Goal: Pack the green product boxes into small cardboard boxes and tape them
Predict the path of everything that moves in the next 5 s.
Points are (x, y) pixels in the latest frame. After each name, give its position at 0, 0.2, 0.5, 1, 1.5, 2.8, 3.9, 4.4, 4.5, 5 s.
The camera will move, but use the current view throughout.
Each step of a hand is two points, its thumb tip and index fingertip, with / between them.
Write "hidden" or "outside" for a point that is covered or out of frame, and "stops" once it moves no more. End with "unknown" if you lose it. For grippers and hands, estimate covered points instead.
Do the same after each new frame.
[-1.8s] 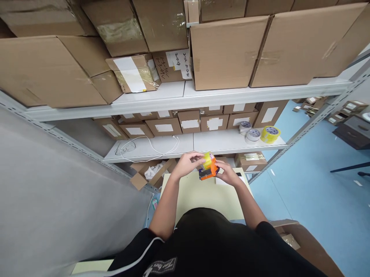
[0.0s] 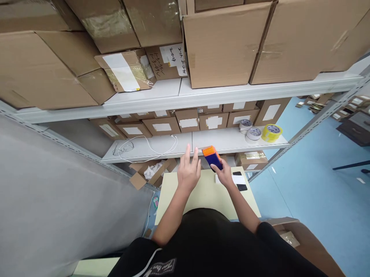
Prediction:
orange and blue tape dispenser with yellow tape: (212, 157) (214, 154) (215, 149) (220, 140) (215, 144) (220, 140) stops
left hand: (200, 161)/(198, 148) (209, 168)/(208, 154) (213, 173)/(212, 160) (207, 173)/(210, 164) (201, 176)/(203, 168) (212, 180)/(213, 172) (218, 192)/(219, 186) (218, 195)/(219, 188) (216, 195)/(217, 188) (192, 209)/(189, 197)
right hand: (212, 164)/(214, 161) (213, 158)/(215, 158) (213, 153)/(214, 154) (218, 144)/(223, 142) (217, 147)/(216, 145) (236, 181)/(235, 180) (239, 178)/(241, 176) (237, 180)/(239, 177) (234, 182)/(235, 177) (200, 196)/(197, 187)

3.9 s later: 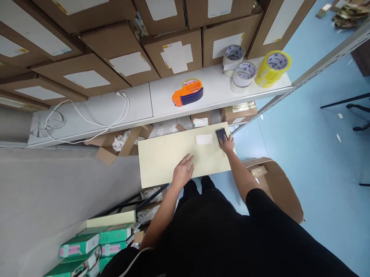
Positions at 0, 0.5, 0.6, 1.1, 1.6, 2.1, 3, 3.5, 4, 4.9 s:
green product box with pink picture: hidden hidden hidden outside outside outside outside outside (121, 233) (174, 165)
left hand: (192, 165)/(194, 157) (192, 167)/(194, 159) (190, 168)/(191, 160) (162, 187)/(158, 176) outside/(103, 276) outside outside outside (135, 241)/(129, 233) (172, 170)/(171, 162)
right hand: (220, 139)/(223, 136) (218, 142)/(221, 137) (214, 145)/(215, 139) (172, 170)/(168, 161) (122, 250)/(114, 241) outside outside outside (134, 238)/(132, 227) unknown

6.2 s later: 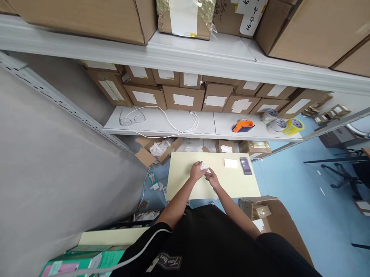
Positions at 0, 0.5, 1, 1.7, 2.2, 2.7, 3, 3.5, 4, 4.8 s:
green product box with pink picture: (204, 168) (202, 168) (201, 168) (201, 167) (200, 169) (205, 168) (204, 168) (204, 168) (207, 170) (214, 175)
pale blue bottle with silver lid: hidden hidden hidden hidden (206, 167) (206, 167) (207, 167) (209, 163) (244, 165) (274, 178)
right hand: (206, 175)/(207, 167) (205, 175)/(205, 167) (204, 174)/(204, 166) (203, 171)/(202, 166) (205, 168)/(207, 162) (211, 170)/(208, 166) (205, 172)/(207, 167) (207, 164)/(210, 158) (224, 154)/(227, 143) (235, 179)/(240, 150)

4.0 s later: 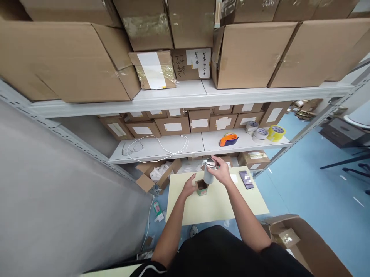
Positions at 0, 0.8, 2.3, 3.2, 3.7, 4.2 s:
pale blue bottle with silver lid: (209, 172) (237, 179) (213, 177) (206, 175) (208, 182) hidden
right hand: (208, 167)/(210, 157) (219, 189)/(222, 162) (207, 188)/(211, 165) (209, 184)/(210, 181) (207, 182)/(209, 186) (205, 188)/(205, 185)

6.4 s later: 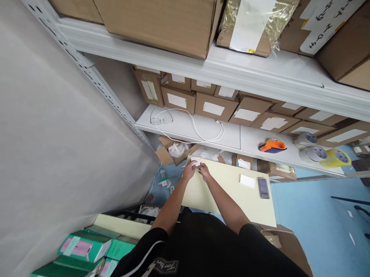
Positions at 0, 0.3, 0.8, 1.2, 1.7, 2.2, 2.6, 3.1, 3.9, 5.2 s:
orange and blue tape dispenser with yellow tape: (272, 146) (272, 146) (272, 146) (265, 143) (277, 156) (260, 183) (248, 202) (253, 206) (256, 206) (256, 206)
left hand: (196, 166)/(198, 163) (205, 168)/(206, 163) (228, 172)/(232, 166) (221, 178)/(221, 171) (238, 188)/(239, 179) (245, 203)/(246, 194) (236, 216)/(236, 205) (231, 224)/(230, 212) outside outside
right hand: (197, 166)/(196, 164) (212, 168)/(213, 163) (277, 161)/(279, 153) (268, 150)/(268, 145) (280, 163)/(281, 159) (268, 194)/(266, 191) (254, 209)/(252, 206) (261, 212)/(259, 204) outside outside

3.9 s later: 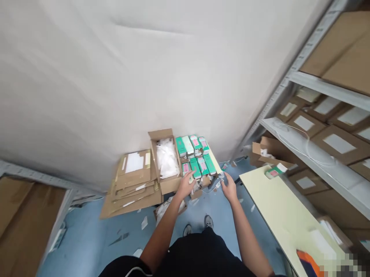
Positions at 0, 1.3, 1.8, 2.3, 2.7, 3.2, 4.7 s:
flattened cardboard box with white label: (135, 167) (135, 167) (134, 173) (123, 176) (108, 182) (167, 205) (285, 196)
left hand: (194, 179)/(196, 172) (121, 182)/(120, 175) (118, 184)/(119, 182) (99, 188)/(105, 186) (71, 205)/(84, 193) (132, 230)/(142, 205) (271, 183)/(272, 173)
right hand: (222, 180)/(223, 172) (139, 174)/(141, 167) (145, 189)/(147, 180) (135, 181)/(143, 175) (126, 185)/(132, 177) (185, 231)/(190, 213) (293, 225)/(295, 220)

